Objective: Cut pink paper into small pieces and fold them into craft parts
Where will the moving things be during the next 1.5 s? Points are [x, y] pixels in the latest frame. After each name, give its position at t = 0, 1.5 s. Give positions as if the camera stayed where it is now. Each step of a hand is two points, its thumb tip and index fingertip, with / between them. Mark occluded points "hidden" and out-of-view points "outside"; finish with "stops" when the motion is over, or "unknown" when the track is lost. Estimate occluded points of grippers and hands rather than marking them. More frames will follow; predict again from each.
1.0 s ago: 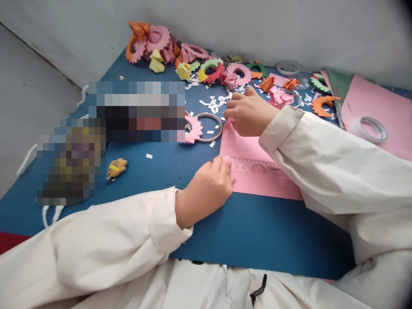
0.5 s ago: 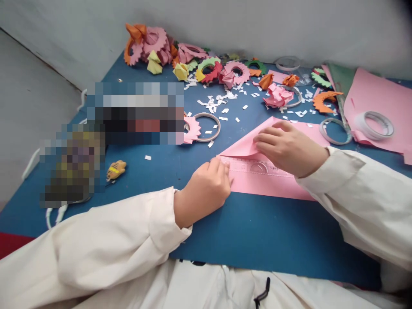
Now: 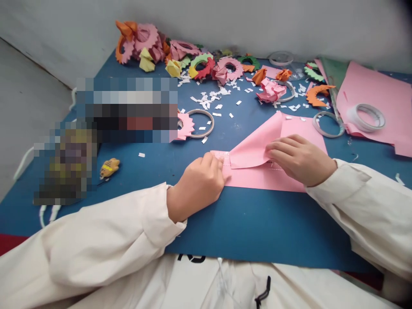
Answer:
large pink paper sheet: [270, 142] [288, 154]
left hand: [229, 175]/[221, 160] [238, 173]/[239, 165]
right hand: [273, 156]/[267, 158] [310, 176]/[302, 177]

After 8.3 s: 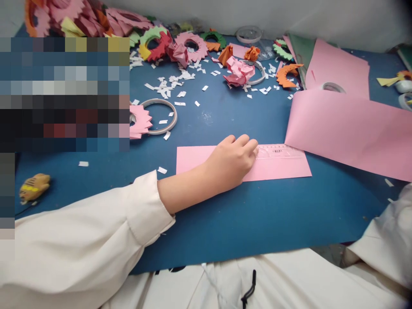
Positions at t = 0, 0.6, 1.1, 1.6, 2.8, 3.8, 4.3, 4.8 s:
clear plastic ruler: [265, 152] [265, 170] [265, 175] [268, 193] [258, 199] [254, 190] [265, 188] [269, 186]
large pink paper sheet: hidden hidden [302, 123] [267, 120] [236, 118] [226, 111] stops
narrow pink paper strip: [247, 168] [247, 168] [247, 168] [247, 168] [249, 161] [223, 158] [209, 162] [209, 162]
left hand: [246, 159]/[249, 157] [256, 165]/[254, 166] [257, 176]/[263, 172] [255, 186]/[270, 181] [262, 189]/[257, 187] [255, 179]/[255, 151] [263, 179]/[268, 159] [272, 187]/[271, 158]

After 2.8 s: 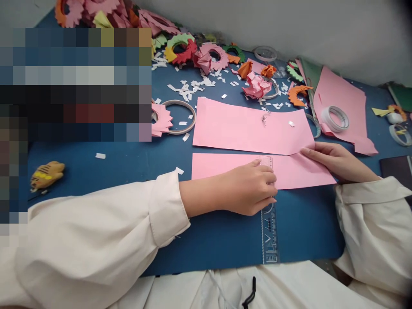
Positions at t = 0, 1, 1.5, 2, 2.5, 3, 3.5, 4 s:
clear plastic ruler: [269, 209] [265, 199] [276, 198] [280, 197] stops
large pink paper sheet: [252, 129] [243, 122] [243, 121] [243, 121] [246, 121] [248, 121] [248, 122] [242, 122]
narrow pink paper strip: [261, 171] [236, 165] [233, 167] stops
left hand: [275, 199]/[267, 196] [266, 188]/[267, 162] [274, 190]/[279, 171] [283, 198]/[282, 170] stops
right hand: [299, 156]/[299, 156] [303, 162]/[296, 141] [306, 177]/[293, 175] [304, 178]/[290, 175] [304, 179]/[293, 180] [303, 178]/[292, 179] [300, 174]/[293, 174] [288, 156]/[284, 155]

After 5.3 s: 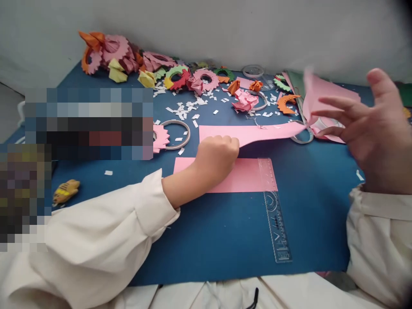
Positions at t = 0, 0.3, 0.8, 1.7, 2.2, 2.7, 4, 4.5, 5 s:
clear plastic ruler: [273, 208] [273, 208] [273, 208] [245, 193] [234, 200] [234, 200] [234, 199] [235, 197] [237, 195]
large pink paper sheet: [257, 133] [250, 103] [221, 114] [219, 119] stops
left hand: [229, 148]/[229, 153] [224, 128]/[218, 137] [201, 116]/[195, 125] [249, 202]/[247, 171] [240, 206]/[237, 177] [240, 206]/[238, 177] [238, 205]/[237, 177] [239, 205]/[238, 176] [241, 203]/[239, 176]
right hand: [336, 119]/[369, 68] [276, 155]/[270, 133] [266, 184]/[256, 156] [277, 197]/[265, 155] [270, 194]/[261, 147] [273, 192]/[259, 154] [274, 186]/[259, 157] [274, 177]/[260, 177] [274, 176]/[262, 178]

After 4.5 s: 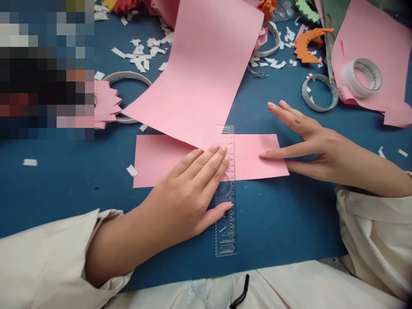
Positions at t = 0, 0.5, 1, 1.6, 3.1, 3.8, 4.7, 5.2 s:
clear plastic ruler: [225, 189] [227, 188] [226, 188] [226, 187] [228, 189] [180, 182] [180, 193] [190, 212]
narrow pink paper strip: [209, 160] [210, 160] [209, 160] [208, 161] [181, 162] [189, 167] [189, 164] [207, 179]
small pink paper square: hidden hidden hidden hidden [247, 72] [235, 156] [242, 147] [261, 165]
left hand: [230, 200]/[231, 161] [233, 196]/[232, 160] [233, 197]/[231, 160] [232, 200]/[230, 160] [234, 202]/[229, 160] [176, 193]/[179, 147] [174, 205]/[181, 162] [184, 217]/[199, 186]
right hand: [280, 162]/[260, 161] [279, 160]/[263, 161] [280, 164]/[263, 161] [277, 161]/[265, 160] [261, 73]/[256, 83] [244, 181]/[239, 173] [236, 175]/[225, 168] [253, 194]/[239, 186]

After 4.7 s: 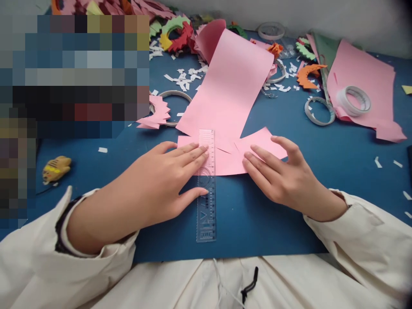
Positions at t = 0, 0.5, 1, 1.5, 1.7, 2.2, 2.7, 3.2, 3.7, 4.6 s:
clear plastic ruler: [207, 184] [214, 198] [219, 159] [216, 167] [216, 182] [218, 158] [226, 170] stops
narrow pink paper strip: [218, 159] [231, 172] [248, 172] [240, 150] [237, 143] [238, 143] [227, 160] [232, 160] stops
small pink paper square: [260, 147] [275, 162] [306, 148] [288, 142] [283, 139] [278, 142] [272, 149] stops
left hand: [207, 188]/[212, 156] [215, 198]/[225, 176] [216, 159]/[219, 137] [226, 187]/[224, 145] [228, 236]/[230, 163] [214, 203]/[221, 173] [235, 239]/[234, 200] [228, 190]/[228, 153] [228, 188]/[231, 154] [228, 187]/[234, 158]
right hand: [255, 170]/[246, 163] [268, 186]/[256, 180] [286, 175]/[275, 169] unknown

